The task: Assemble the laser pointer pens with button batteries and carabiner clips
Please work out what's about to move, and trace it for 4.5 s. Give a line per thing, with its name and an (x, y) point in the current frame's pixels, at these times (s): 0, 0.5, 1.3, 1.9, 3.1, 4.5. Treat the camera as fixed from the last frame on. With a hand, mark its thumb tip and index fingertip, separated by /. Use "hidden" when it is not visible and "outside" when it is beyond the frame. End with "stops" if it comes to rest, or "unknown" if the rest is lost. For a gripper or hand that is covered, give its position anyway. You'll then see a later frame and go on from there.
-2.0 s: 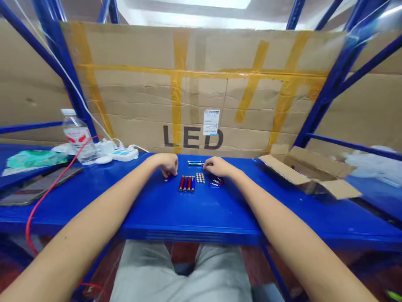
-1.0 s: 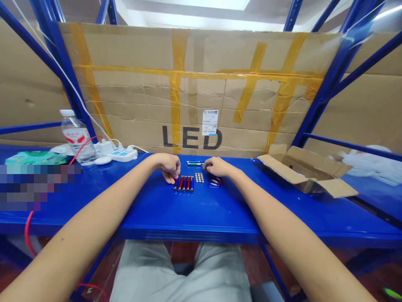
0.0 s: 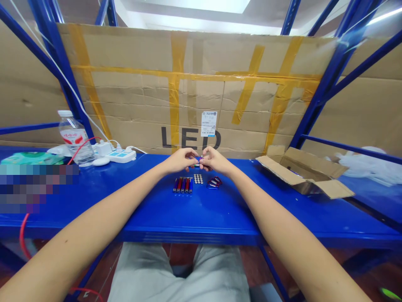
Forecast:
blue carabiner clip: (201, 161) (200, 163) (199, 161) (198, 168) (224, 174) (221, 179)
left hand: (199, 162)/(200, 159) (200, 163)/(198, 163) (194, 157)/(196, 158) (196, 161)/(198, 161) (177, 172)/(175, 171) (175, 175)/(176, 177)
right hand: (199, 161)/(203, 155) (197, 167)/(200, 162) (197, 160)/(200, 160) (197, 167)/(199, 169) (228, 175)/(223, 174) (224, 169)/(219, 170)

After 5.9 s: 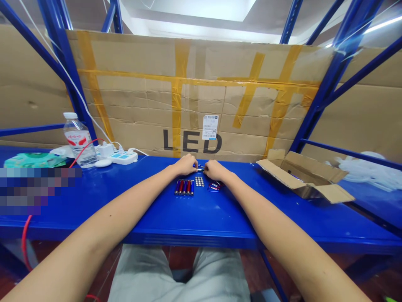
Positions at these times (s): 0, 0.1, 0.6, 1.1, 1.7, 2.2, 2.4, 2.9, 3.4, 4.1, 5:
right hand: (205, 172)/(206, 174) (205, 172)/(206, 174) (204, 168)/(200, 167) (203, 170)/(201, 169) (206, 165)/(202, 167) (209, 170)/(207, 170) (208, 172)/(206, 171) (211, 171)/(201, 169) stops

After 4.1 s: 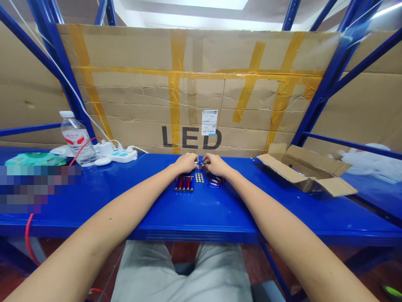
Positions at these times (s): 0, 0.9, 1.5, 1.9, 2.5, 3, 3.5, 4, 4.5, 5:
green laser pointer barrel: hidden hidden hidden hidden hidden (167, 174) (166, 178) (167, 180) (169, 182) (174, 184)
left hand: (198, 167)/(197, 164) (198, 171)/(199, 168) (198, 172)/(199, 169) (200, 171)/(198, 169) (187, 168)/(189, 168) (173, 174)/(174, 172) (170, 176)/(171, 174) (166, 178)/(169, 175) (169, 179)/(173, 175) (172, 180)/(177, 176)

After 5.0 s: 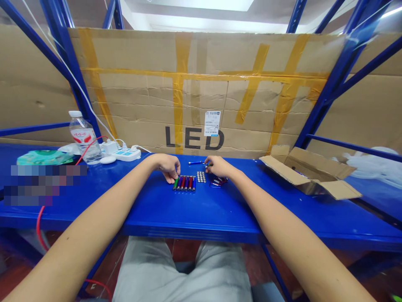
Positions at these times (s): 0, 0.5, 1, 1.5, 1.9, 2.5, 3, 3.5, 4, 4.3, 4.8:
green carabiner clip: (208, 164) (208, 164) (202, 159) (198, 155) (198, 157) (200, 158) (207, 151) (230, 172) (231, 175) (231, 177) (229, 178)
left hand: (175, 179)/(179, 175) (182, 156)/(183, 157) (200, 164)/(201, 162) (195, 154)/(196, 154) (195, 154)/(196, 155) (197, 157)/(199, 157) (196, 155)/(198, 155) (187, 160)/(187, 160) stops
right hand: (210, 170)/(204, 164) (209, 166)/(204, 163) (199, 165)/(201, 162) (199, 160)/(194, 155) (198, 160)/(193, 157) (200, 159)/(197, 158) (209, 156)/(206, 152) (228, 172)/(236, 178) (235, 173)/(230, 173) (235, 176)/(231, 176) (234, 177)/(230, 177)

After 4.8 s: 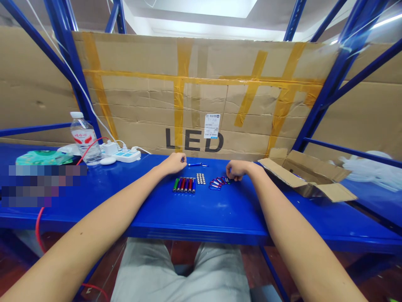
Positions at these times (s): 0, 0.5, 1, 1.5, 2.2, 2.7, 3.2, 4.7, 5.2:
left hand: (185, 164)/(186, 164) (183, 164)/(184, 165) (174, 171)/(174, 172) (174, 175)/(175, 176) (178, 177)/(176, 176) (188, 162)/(190, 162) (198, 165)/(198, 164) (203, 160)/(202, 161) (196, 169)/(199, 171)
right hand: (233, 179)/(229, 179) (229, 174)/(228, 174) (223, 172)/(225, 173) (222, 172)/(225, 173) (223, 172)/(225, 173) (219, 165)/(216, 166) (207, 168)/(204, 164) (207, 161)/(207, 162) (209, 167)/(209, 167)

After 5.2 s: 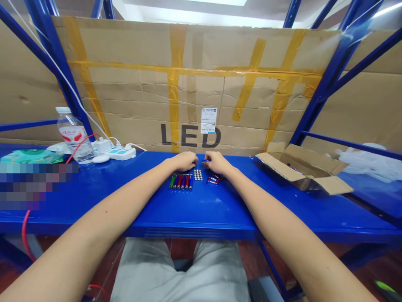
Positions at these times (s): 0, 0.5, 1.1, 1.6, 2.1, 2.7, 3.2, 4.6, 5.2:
blue laser pointer barrel: (193, 163) (192, 163) hidden hidden hidden hidden hidden (156, 165) (154, 168)
left hand: (193, 165)/(196, 168) (192, 165)/(196, 165) (192, 161)/(193, 162) (194, 164)/(195, 166) (194, 166)/(196, 167) (196, 167)/(197, 169) (196, 163)/(194, 165) (160, 163)/(161, 161) (159, 164)/(163, 164)
right hand: (207, 163)/(206, 163) (206, 162)/(205, 161) (203, 160)/(198, 160) (202, 161)/(198, 163) (202, 161)/(199, 162) stops

